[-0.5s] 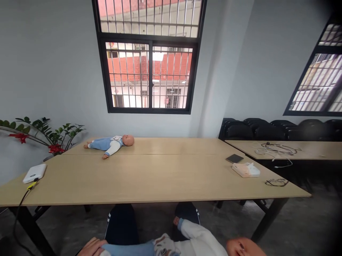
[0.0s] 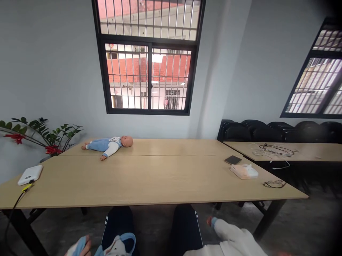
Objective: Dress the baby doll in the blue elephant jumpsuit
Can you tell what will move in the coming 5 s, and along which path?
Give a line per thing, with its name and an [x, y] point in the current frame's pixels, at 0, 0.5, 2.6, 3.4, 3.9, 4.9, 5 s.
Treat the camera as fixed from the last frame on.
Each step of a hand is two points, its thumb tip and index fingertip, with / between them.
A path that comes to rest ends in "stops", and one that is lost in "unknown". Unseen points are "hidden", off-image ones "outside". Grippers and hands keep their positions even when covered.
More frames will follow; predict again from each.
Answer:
baby doll in white top: hidden [190, 218] [165, 160] [164, 153] stops
blue elephant jumpsuit: hidden [146, 230] [151, 195] [165, 185] [168, 142] [173, 184] [173, 184]

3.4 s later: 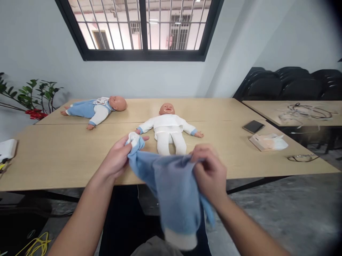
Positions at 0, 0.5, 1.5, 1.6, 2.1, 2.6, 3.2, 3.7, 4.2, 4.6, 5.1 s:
blue elephant jumpsuit: [172, 188] [176, 112] [179, 162] [179, 160] [178, 146] [174, 145] [175, 144] [175, 146] [174, 146] [174, 145] [176, 148]
left hand: [141, 140]/[141, 132] [140, 117]/[138, 109] [169, 140]/[168, 135] [174, 134]/[172, 131] [160, 114]/[160, 116] [157, 126]/[157, 123] [153, 119]/[151, 112] [162, 131]/[162, 123] [162, 129]/[160, 128] [161, 129]/[157, 133] [169, 134]/[169, 131]
right hand: [194, 159]/[189, 162] [210, 107]/[208, 105] [197, 148]/[196, 143] [189, 144]/[189, 136] [195, 113]/[192, 113] [187, 120]/[188, 114] [192, 117]/[192, 116] [185, 124]/[185, 118] [181, 126]/[183, 119] [184, 125]/[182, 121] unknown

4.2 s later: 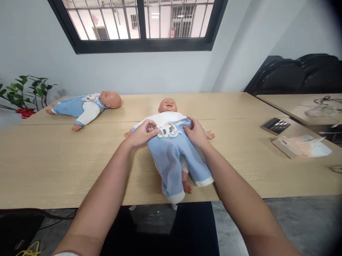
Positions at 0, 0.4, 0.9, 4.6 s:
baby doll in white top: [169, 120] [169, 120] [169, 120] [170, 129]
blue elephant jumpsuit: [175, 151] [175, 151] [177, 157] [187, 194]
left hand: [160, 131]/[157, 128] [158, 131]/[153, 135] [167, 138]/[168, 134] [164, 196]/[171, 192]

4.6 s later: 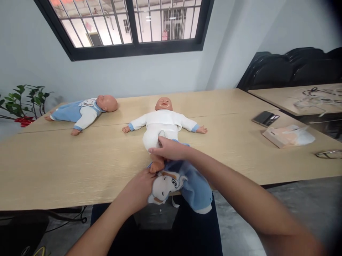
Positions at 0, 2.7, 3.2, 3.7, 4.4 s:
blue elephant jumpsuit: [182, 185] [145, 187] [146, 192] [149, 187] [146, 186]
left hand: [160, 188]/[167, 185] [135, 170]/[131, 162] [133, 172]/[127, 161] [142, 173]/[131, 164] [135, 168]/[134, 169]
right hand: [149, 151]/[159, 148] [141, 149]/[142, 154] [133, 162]/[136, 156] [142, 154]/[142, 156] [150, 151]/[151, 164]

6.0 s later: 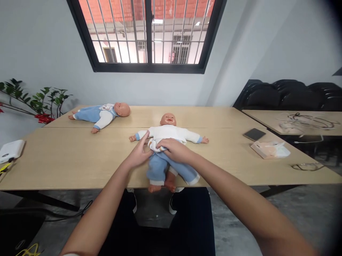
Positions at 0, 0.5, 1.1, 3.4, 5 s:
blue elephant jumpsuit: [168, 160] [168, 156] [171, 161] [162, 160] [161, 166]
right hand: [164, 151]/[155, 151] [185, 140]/[181, 139] [181, 134]/[179, 133] [179, 161]/[176, 139] [185, 154]/[184, 148]

